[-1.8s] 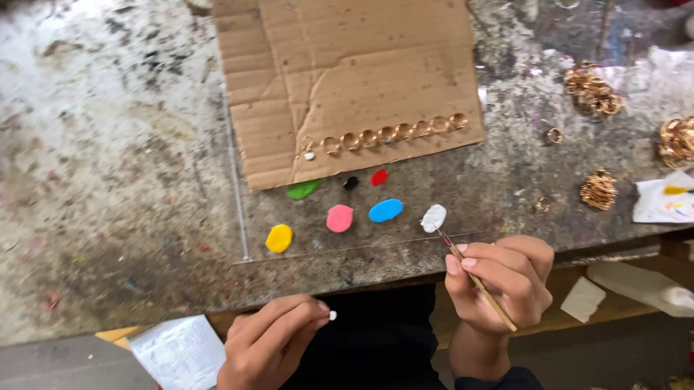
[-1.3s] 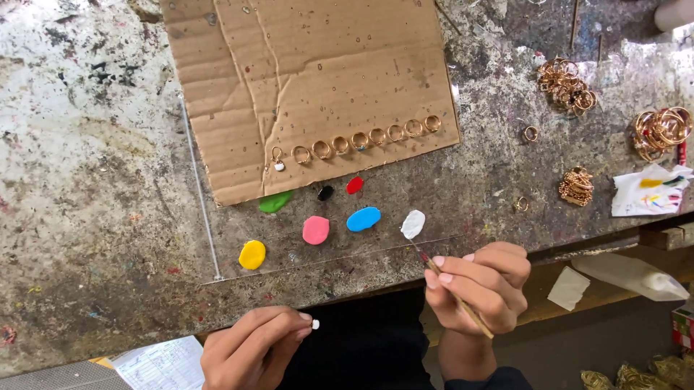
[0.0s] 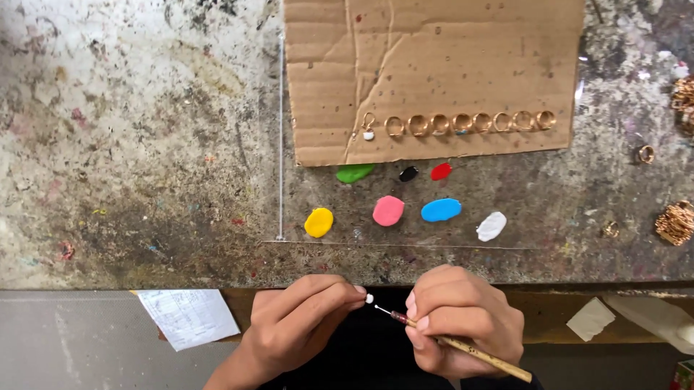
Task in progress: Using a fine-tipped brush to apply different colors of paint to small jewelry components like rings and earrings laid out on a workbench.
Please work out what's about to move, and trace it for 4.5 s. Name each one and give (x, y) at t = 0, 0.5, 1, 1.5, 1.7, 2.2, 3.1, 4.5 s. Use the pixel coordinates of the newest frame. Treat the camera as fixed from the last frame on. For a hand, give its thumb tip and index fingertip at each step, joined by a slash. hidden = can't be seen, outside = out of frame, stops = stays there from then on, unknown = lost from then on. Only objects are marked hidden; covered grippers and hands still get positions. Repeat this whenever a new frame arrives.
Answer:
fine-tipped wooden paintbrush: (455, 343) (439, 338) (437, 336) (436, 338) stops
right hand: (411, 327)/(421, 325) (399, 320)/(409, 317) (399, 320)/(409, 317) (396, 323)/(407, 319) (397, 323)/(407, 319) (397, 324)/(408, 319) (396, 324)/(408, 318) (394, 325)/(403, 322)

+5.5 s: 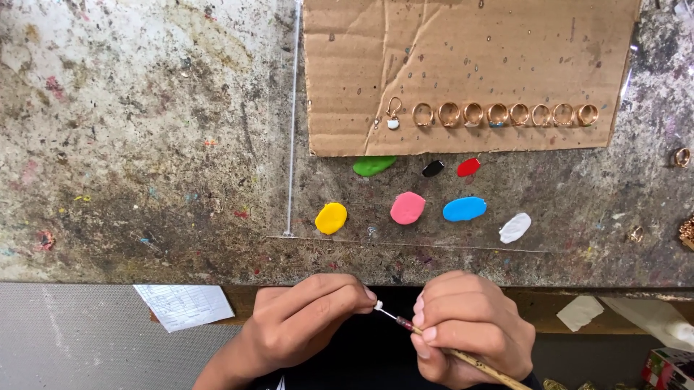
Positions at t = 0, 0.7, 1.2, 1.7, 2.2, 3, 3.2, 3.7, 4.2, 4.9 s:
fine-tipped wooden paintbrush: (455, 352) (464, 353) (580, 312) (576, 310) (482, 358) (455, 355) stops
right hand: (418, 334)/(427, 331) (430, 334)/(442, 332) (545, 269)/(558, 279) (541, 263)/(555, 274) (445, 336)/(457, 335) (418, 334)/(427, 331) stops

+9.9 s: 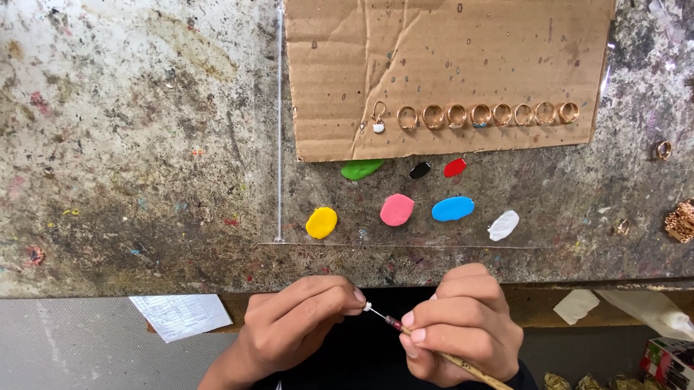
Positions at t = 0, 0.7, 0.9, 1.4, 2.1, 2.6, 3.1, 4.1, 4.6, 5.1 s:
fine-tipped wooden paintbrush: (442, 353) (443, 352) (443, 351) (440, 357) (518, 361) (519, 359) (522, 365) (519, 371) (531, 380) (620, 318)
gold earring with white charm: (367, 305) (366, 305) (366, 306) (366, 306) (360, 211) (355, 129) (357, 121) (351, 118) (358, 114) (358, 114)
left hand: (347, 300)/(355, 302) (346, 300)/(355, 303) (345, 298)/(355, 302) (343, 300)/(355, 303) (286, 222)/(330, 235) (364, 128)/(381, 120) (328, 110)/(374, 118) (312, 110)/(366, 92) (311, 148)/(308, 144) (381, 333)/(386, 337)
right hand: (407, 335)/(417, 333) (407, 336)/(416, 333) (408, 334)/(418, 332) (409, 342)/(417, 338) (484, 341)/(500, 336) (487, 340)/(503, 338) (488, 345)/(502, 344) (488, 355)/(502, 352) (500, 363)/(513, 356) (628, 361)/(614, 320)

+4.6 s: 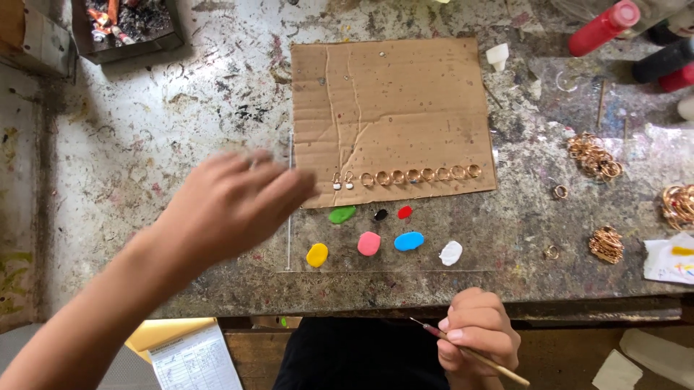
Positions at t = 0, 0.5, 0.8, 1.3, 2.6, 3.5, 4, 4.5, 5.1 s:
fine-tipped wooden paintbrush: (470, 351) (533, 303) outside outside hidden (450, 330) (465, 326) (481, 322) (425, 225)
small thin gold ring: (551, 252) (551, 252) (551, 252) (551, 252) hidden (398, 318) (392, 324) (348, 312) (344, 303)
left hand: (305, 195)/(303, 192) (383, 375)/(389, 381) (421, 353)/(429, 347) (427, 336)/(429, 334) (409, 320)/(413, 308) (391, 315)/(400, 308) (390, 327)/(393, 318) (344, 323)/(347, 317) (338, 309)/(338, 304)
right hand: (446, 340)/(456, 336) (544, 335)/(533, 307) outside outside (421, 322)/(413, 318) (409, 315)/(414, 312) (427, 331)/(436, 305) (446, 289)/(454, 285) (394, 216)/(400, 213)

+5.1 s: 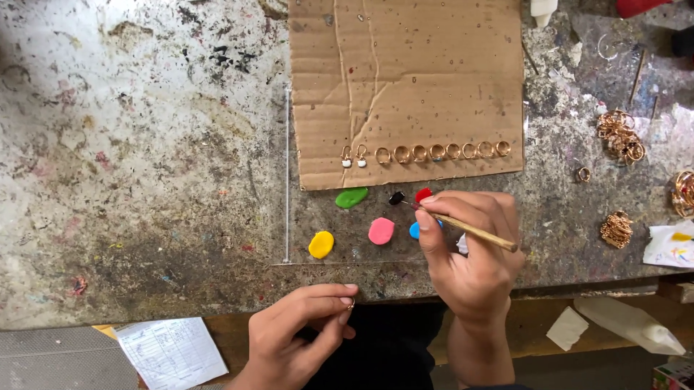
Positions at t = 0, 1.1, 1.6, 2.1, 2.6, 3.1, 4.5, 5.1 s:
fine-tipped wooden paintbrush: (461, 225) (441, 327) (417, 328) (409, 326) (404, 325) (402, 325) stops
left hand: (346, 313)/(348, 310) (346, 307)/(346, 300) (349, 303)/(347, 295) stops
right hand: (423, 213)/(428, 208) (408, 331)/(398, 316) (373, 308)/(379, 309) (369, 309)/(374, 307) stops

